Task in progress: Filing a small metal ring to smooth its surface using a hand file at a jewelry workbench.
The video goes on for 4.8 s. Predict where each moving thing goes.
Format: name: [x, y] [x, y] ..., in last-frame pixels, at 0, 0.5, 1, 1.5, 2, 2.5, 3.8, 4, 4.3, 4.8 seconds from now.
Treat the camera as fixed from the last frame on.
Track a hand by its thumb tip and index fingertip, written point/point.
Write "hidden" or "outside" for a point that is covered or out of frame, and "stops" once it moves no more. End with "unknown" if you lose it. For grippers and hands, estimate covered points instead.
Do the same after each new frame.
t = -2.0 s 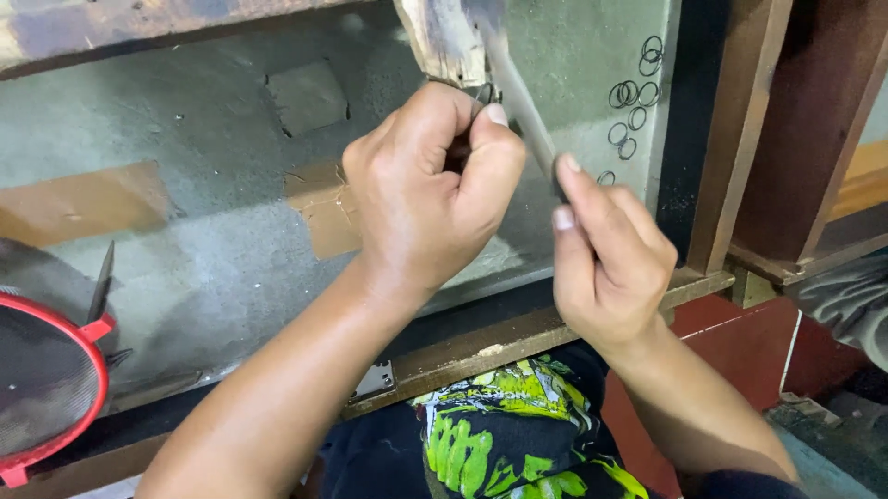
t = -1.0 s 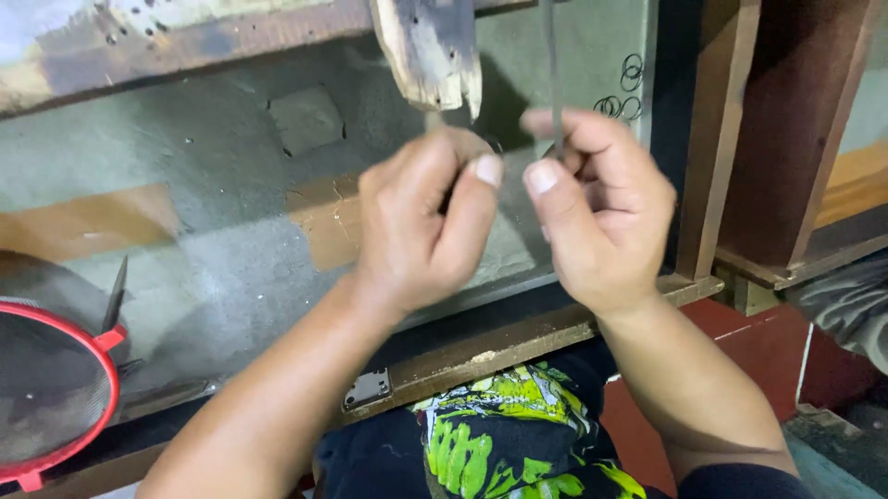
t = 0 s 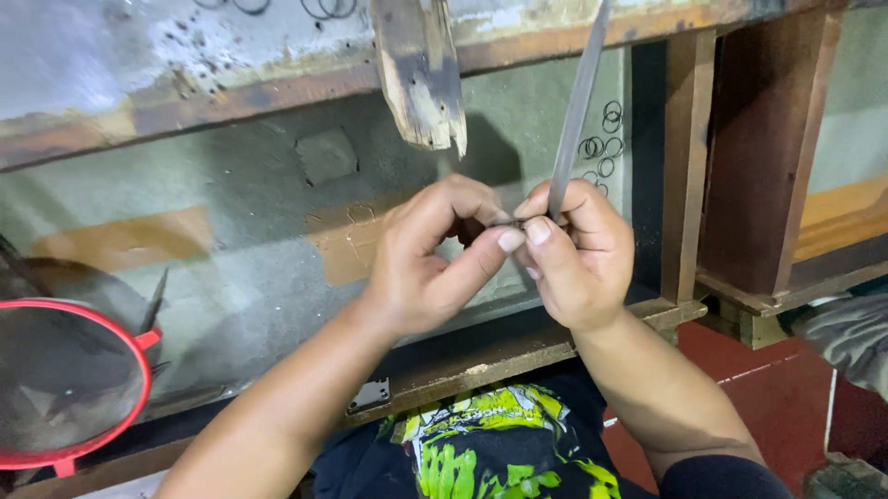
metal hand file: [577, 111] [536, 105] [512, 104] [487, 150] [476, 135] [489, 115] [469, 131] [468, 150] [539, 154] [575, 215]
small dark metal ring: [512, 222] [502, 206] [470, 185] [493, 204] [483, 192] [463, 160] [468, 169] [467, 170] [470, 170] [537, 321]
left hand: [513, 236]/[499, 226] [500, 219]/[475, 232] [484, 193]/[466, 191] [477, 212]/[484, 206] [462, 189]/[478, 180] [456, 169]/[488, 178] [458, 172]/[471, 182] [460, 172]/[473, 185] [458, 173]/[478, 189] [531, 346]/[524, 330]
right hand: [536, 224]/[527, 218] [535, 191]/[507, 181] [543, 190]/[513, 171] [497, 211]/[494, 198] [504, 194]/[494, 193] [538, 195]/[517, 160] [535, 212]/[514, 170] [527, 222]/[507, 183] [570, 232]/[567, 184] [553, 301]/[534, 288]

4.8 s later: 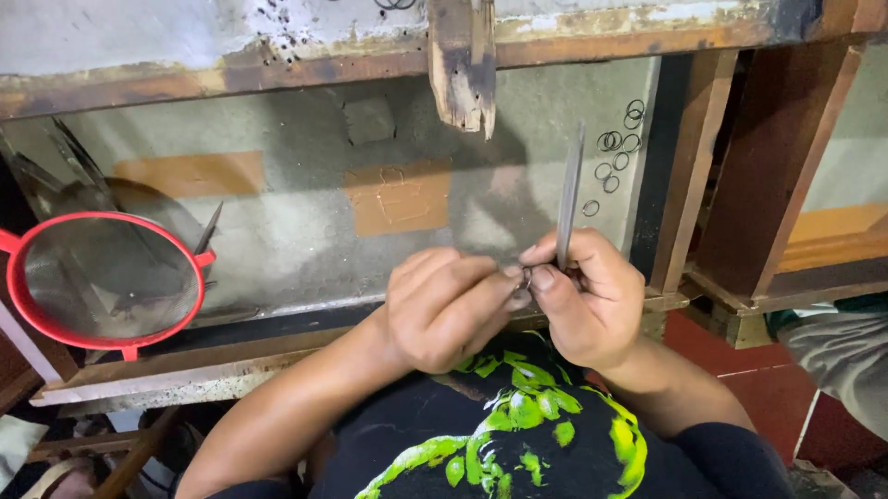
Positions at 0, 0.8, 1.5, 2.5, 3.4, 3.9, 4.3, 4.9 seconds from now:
metal hand file: [570, 197] [557, 221] [590, 225] [584, 228] [582, 263] [591, 247] [588, 238] [579, 214]
small dark metal ring: [524, 277] [524, 311] [527, 313] [495, 293] [521, 310] [533, 319] [537, 322] [533, 303]
left hand: [516, 294]/[513, 282] [529, 336]/[521, 315] [523, 323]/[516, 314] [492, 294]/[513, 300] [498, 280]/[500, 307] [521, 312]/[523, 324] [521, 329]/[524, 328] [528, 316]/[522, 308]
right hand: [540, 264]/[528, 252] [540, 287]/[528, 282] [541, 289]/[532, 286] [517, 310]/[529, 287] [547, 300]/[532, 291] [555, 294]/[535, 294] [551, 303]/[531, 297] [550, 286]/[533, 284]

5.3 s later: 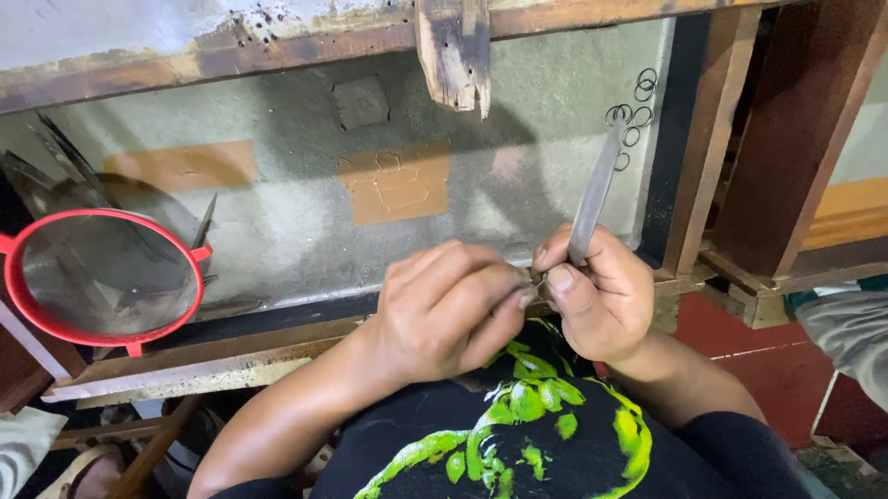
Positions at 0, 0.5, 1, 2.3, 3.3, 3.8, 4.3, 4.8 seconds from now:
metal hand file: [595, 194] [726, 128] [687, 158] [507, 159] [509, 183] [513, 182] [505, 197] [529, 210]
small dark metal ring: [538, 283] [568, 258] [590, 239] [538, 252] [515, 251] [520, 257] [519, 263] [514, 279]
left hand: [525, 290]/[516, 276] [516, 236]/[517, 208] [491, 194]/[485, 186] [522, 251]/[520, 228] [507, 242]/[513, 226] [513, 247]/[515, 242] [515, 247]/[515, 231] [505, 246]/[512, 239]
right hand: [561, 271]/[546, 264] [689, 211]/[695, 179] [650, 224]/[653, 213] [549, 248]/[552, 238] [527, 241]/[518, 247] [531, 240]/[531, 256] [530, 237]/[523, 241] [529, 242]/[524, 239]

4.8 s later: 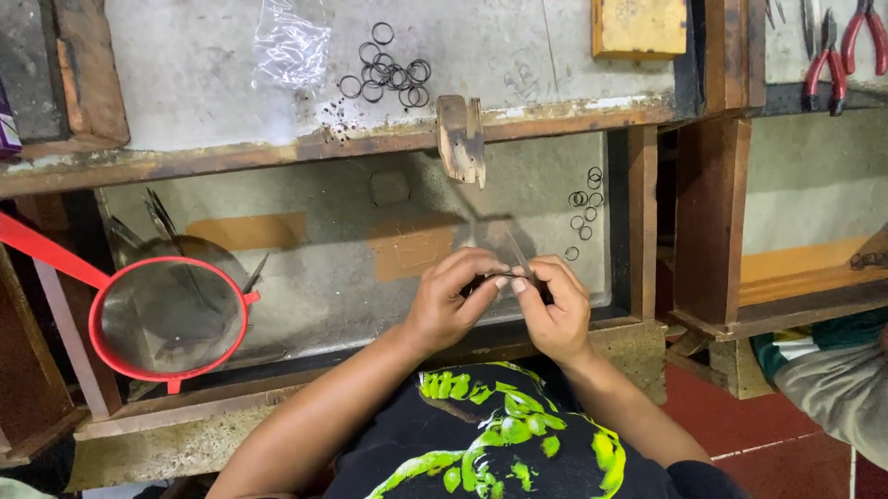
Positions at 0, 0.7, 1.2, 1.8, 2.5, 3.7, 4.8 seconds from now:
metal hand file: [516, 249] [610, 196] [559, 229] [539, 239] [545, 242] [550, 251] [545, 306]
small dark metal ring: [508, 276] [536, 225] stops
small dark metal ring: [350, 86] [350, 86] [350, 86] [350, 85] [349, 90] [516, 282] [519, 303]
left hand: [500, 273]/[505, 266] [484, 258]/[484, 244] [387, 141]/[378, 132] [348, 89]/[341, 94] [342, 89]/[344, 85] [508, 281]/[516, 272] [509, 306]/[524, 300]
right hand: [518, 274]/[514, 271] [605, 255]/[607, 236] [569, 270]/[570, 258] [560, 278]/[558, 265] [563, 278]/[561, 269] [524, 281]/[526, 274] [531, 295]/[533, 296]

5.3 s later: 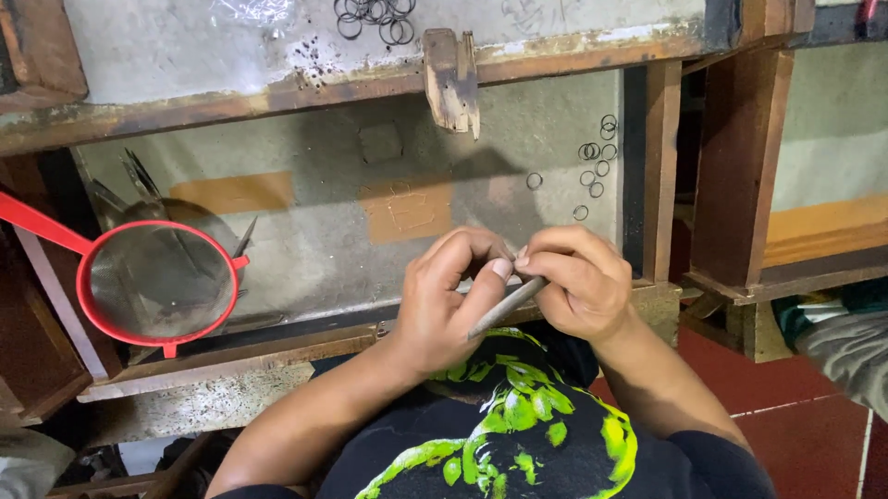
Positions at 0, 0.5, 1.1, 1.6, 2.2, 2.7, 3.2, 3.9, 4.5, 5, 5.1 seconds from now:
metal hand file: [506, 305] [536, 298] [518, 278] [535, 288] [527, 196] [513, 165] [503, 168] [502, 175] [515, 169] [505, 170] [506, 167]
small dark metal ring: [512, 261] [514, 261] [506, 260] [505, 260] [496, 221] [477, 147] stops
left hand: [501, 258]/[505, 268] [495, 258]/[503, 258] [494, 253]/[498, 268] [491, 249]/[498, 266] [484, 217]/[492, 207] [475, 152]/[484, 157] [472, 146]/[478, 157] [468, 148]/[484, 158] [469, 143]/[491, 157] [468, 145]/[486, 165] [469, 145]/[487, 165]
right hand: [536, 251]/[518, 264] [521, 245]/[518, 256] [509, 261]/[510, 258] [511, 259]/[513, 262] [528, 230]/[518, 211] [542, 223]/[538, 188] [540, 229]/[531, 203] [529, 222]/[522, 195] [543, 229]/[538, 201] [538, 225]/[532, 199] [539, 223]/[532, 196]

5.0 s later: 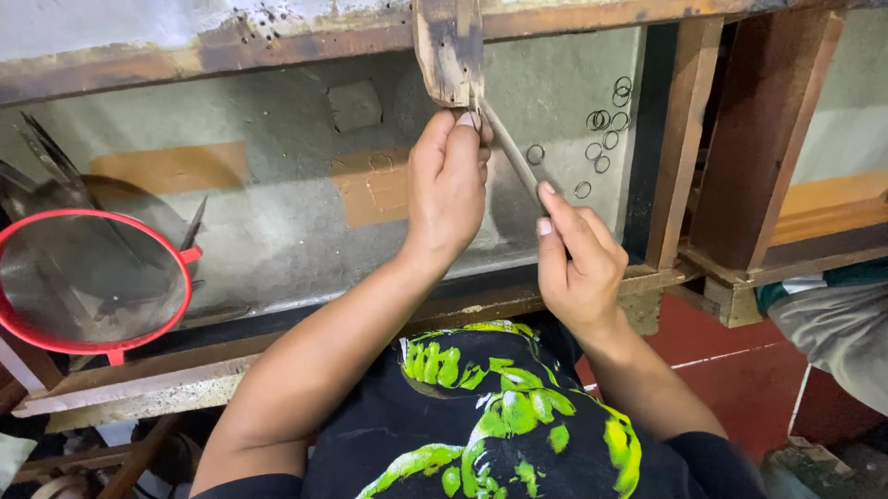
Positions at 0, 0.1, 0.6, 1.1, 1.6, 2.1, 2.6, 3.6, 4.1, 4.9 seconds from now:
metal hand file: [509, 150] [510, 147] [509, 134] [513, 129] [517, 134] [525, 139] [519, 149] [478, 96] [470, 84] [486, 109]
left hand: [465, 119]/[487, 144] [466, 119]/[488, 144] [465, 119]/[471, 154] [467, 118]/[481, 144] [467, 124]/[475, 157] [470, 126]/[476, 159] [466, 122]/[472, 157] [466, 119]/[470, 151] [466, 121]/[465, 149] [467, 116]/[477, 145]
right hand: [545, 217]/[540, 187] [546, 215]/[541, 184] [549, 200]/[551, 170] [551, 194]/[554, 161] [552, 208]/[553, 176] [547, 217]/[555, 184] [552, 211]/[558, 184] [520, 163]/[508, 130] [507, 143]/[495, 107] [528, 185]/[517, 156]

